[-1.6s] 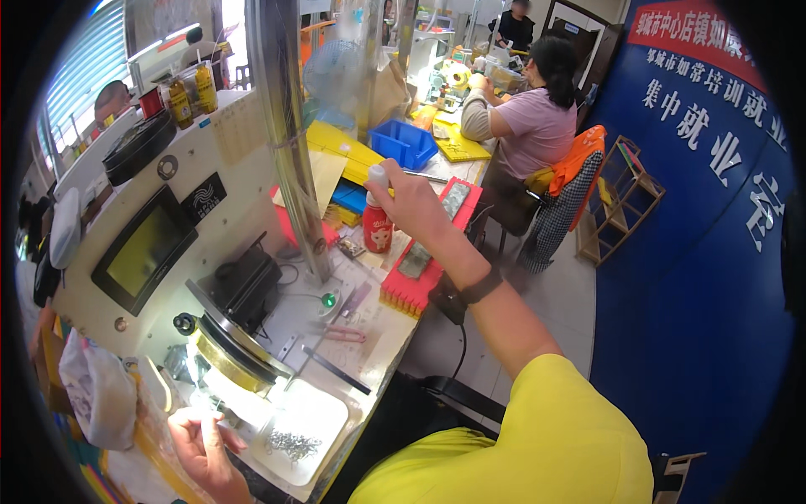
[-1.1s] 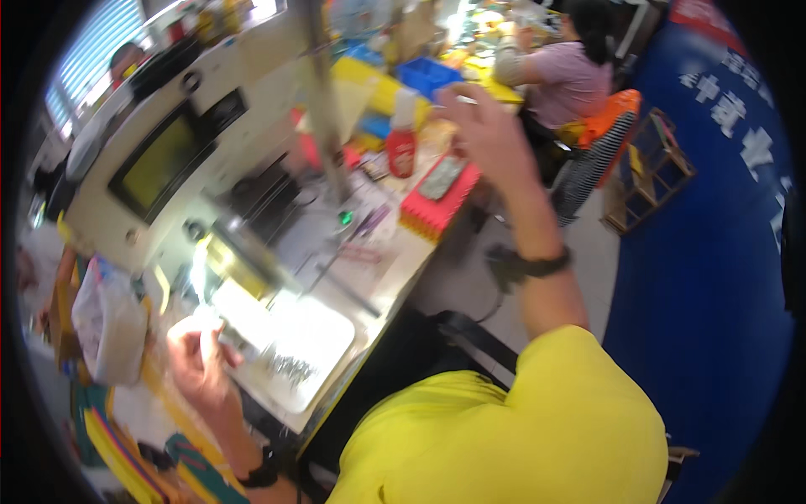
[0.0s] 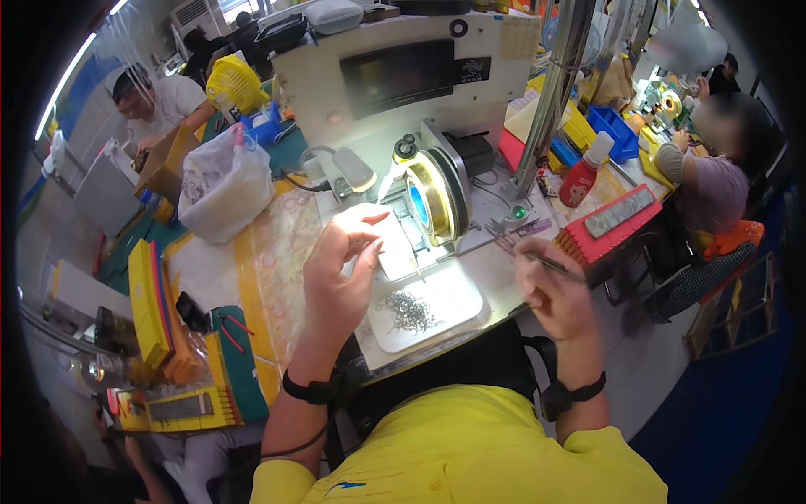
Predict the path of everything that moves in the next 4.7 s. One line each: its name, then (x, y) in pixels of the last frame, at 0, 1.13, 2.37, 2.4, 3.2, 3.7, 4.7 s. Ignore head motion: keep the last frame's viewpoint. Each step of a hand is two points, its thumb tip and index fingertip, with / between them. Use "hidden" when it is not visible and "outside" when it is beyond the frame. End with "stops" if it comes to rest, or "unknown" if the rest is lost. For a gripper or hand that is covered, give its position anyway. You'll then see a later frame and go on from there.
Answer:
thin flat black bar: (552, 265) (539, 245) (493, 281) stops
left hand: (374, 246)/(373, 238) (372, 254)/(375, 247) (355, 251)/(358, 246) (350, 251)/(355, 247) (374, 213)/(365, 198) (389, 250)/(390, 245) (547, 235)/(550, 230)
right hand: (532, 255)/(515, 247) (509, 242)/(508, 227) (387, 264)/(381, 244) (386, 262)/(380, 245) (440, 202)/(428, 193) (513, 228)/(510, 216) (672, 66)/(665, 63)

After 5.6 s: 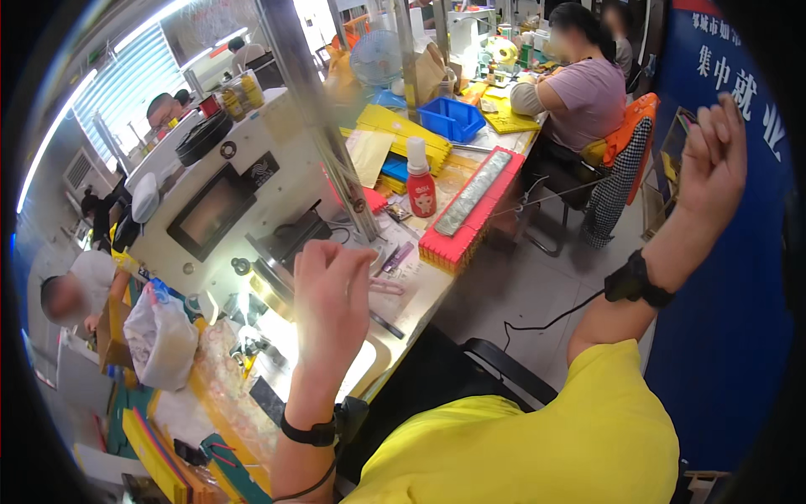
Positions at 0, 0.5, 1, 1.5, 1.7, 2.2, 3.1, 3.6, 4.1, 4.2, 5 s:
thin fishing line with hooks: (529, 203) (572, 225) hidden hidden hidden hidden hidden hidden hidden hidden hidden
left hand: (370, 267)/(376, 254) (383, 252)/(391, 241) (396, 267)/(406, 258) (414, 294)/(421, 284) (412, 313)/(422, 294) (403, 328)/(412, 298) (398, 334)/(400, 286) (390, 321)/(390, 327) (391, 324)/(393, 328) (393, 323)/(393, 329) (417, 324)/(418, 322)
right hand: (732, 111)/(719, 85) (758, 192)/(753, 184) (721, 215)/(718, 213) (709, 210)/(706, 210) (655, 189)/(649, 185) (419, 326)/(413, 316) (413, 329)/(411, 319) (410, 321)/(414, 309) (415, 329)/(413, 315) (415, 326)/(413, 312) (437, 329)/(440, 315)

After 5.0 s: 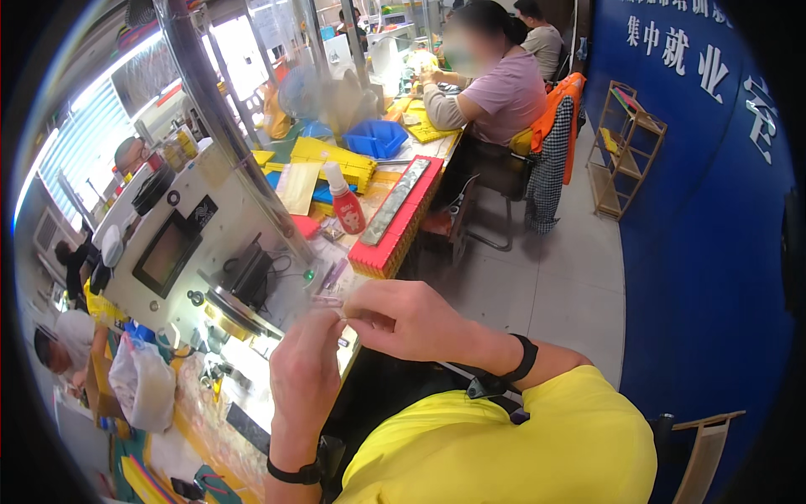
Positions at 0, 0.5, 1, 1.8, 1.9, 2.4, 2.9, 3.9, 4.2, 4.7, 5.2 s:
left hand: (339, 326)/(337, 323) (342, 313)/(350, 289) (358, 300)/(380, 259) (359, 299)/(380, 258) (358, 297)/(382, 256) (359, 299)/(380, 261) (338, 310)/(354, 276) (253, 407)/(261, 399) (260, 409)/(269, 401) (277, 394)/(277, 394) (224, 391)/(222, 389)
right hand: (357, 327)/(357, 314) (461, 223)/(461, 217) (436, 187)/(439, 184) (448, 192)/(447, 185) (454, 191)/(450, 181) (446, 188)/(435, 181) (452, 180)/(448, 165) (298, 382)/(295, 376) (299, 378)/(296, 370) (284, 385)/(275, 376) (226, 374)/(228, 375)

